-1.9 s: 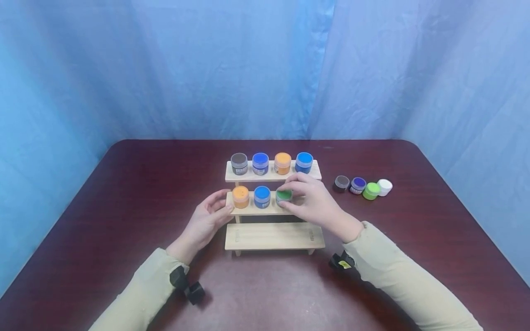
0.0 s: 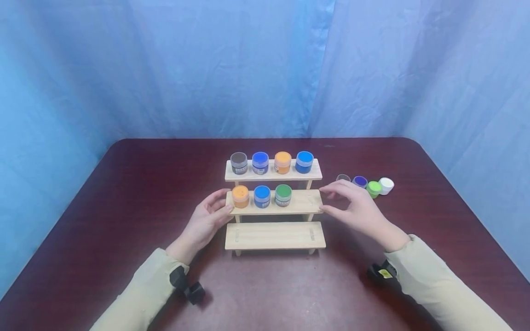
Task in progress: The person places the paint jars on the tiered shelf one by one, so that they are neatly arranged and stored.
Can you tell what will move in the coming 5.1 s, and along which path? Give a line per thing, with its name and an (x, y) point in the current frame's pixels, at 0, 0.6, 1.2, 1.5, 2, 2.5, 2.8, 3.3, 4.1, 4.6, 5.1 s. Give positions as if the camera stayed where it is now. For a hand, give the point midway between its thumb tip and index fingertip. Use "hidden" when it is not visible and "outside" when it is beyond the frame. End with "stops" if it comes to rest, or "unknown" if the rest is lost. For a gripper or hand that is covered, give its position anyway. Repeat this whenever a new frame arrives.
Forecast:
dark brown paint jar: (343, 180) (343, 180) (343, 180) (343, 180) (342, 182) (342, 182) (342, 181) (345, 181) (347, 179) (339, 182) (315, 190)
right hand: (325, 199) (338, 194) (351, 175) (345, 177) (342, 181) (341, 181) (342, 179) (345, 179) (347, 179) (337, 183) (316, 190)

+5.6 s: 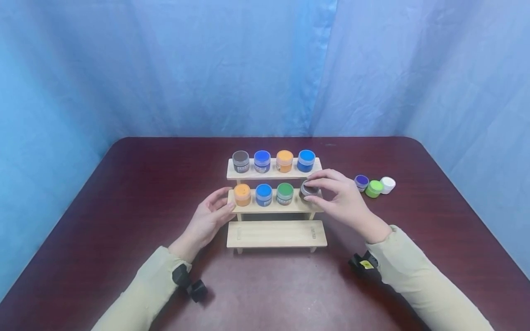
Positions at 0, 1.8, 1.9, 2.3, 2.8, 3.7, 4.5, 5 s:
right hand: (310, 193) (321, 183) (323, 183) (338, 179) (360, 175) (365, 178) (360, 180) (359, 183)

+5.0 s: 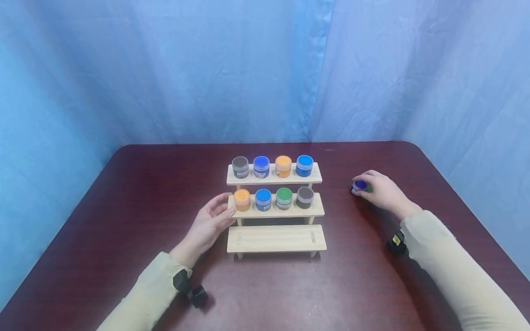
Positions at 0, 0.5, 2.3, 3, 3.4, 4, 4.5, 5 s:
purple paint jar: (359, 188) (359, 187) (353, 196) (336, 206) (314, 216) (270, 226) (248, 232) (244, 235)
right hand: (357, 187) (359, 186) (352, 197) (336, 207) (311, 215) (271, 227) (248, 234) (243, 238)

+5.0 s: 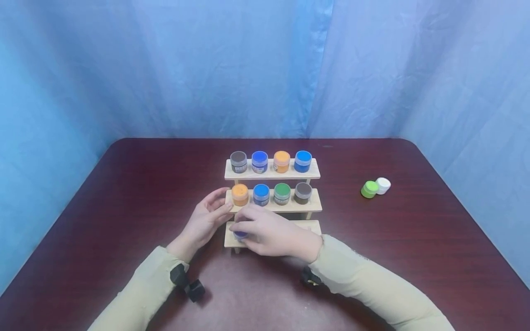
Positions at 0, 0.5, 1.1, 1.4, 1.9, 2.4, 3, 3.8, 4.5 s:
right hand: (241, 234) (240, 233) (241, 229) (246, 224) (271, 220) (316, 207) (350, 198) (374, 184) (371, 189)

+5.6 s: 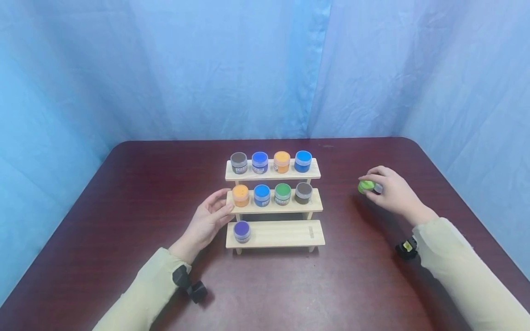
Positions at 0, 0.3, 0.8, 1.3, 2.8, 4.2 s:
lime green paint jar: (366, 187) (363, 188) (357, 193) (352, 198) (281, 208) (264, 231)
right hand: (366, 187) (363, 188) (358, 192) (353, 198) (282, 210) (264, 233)

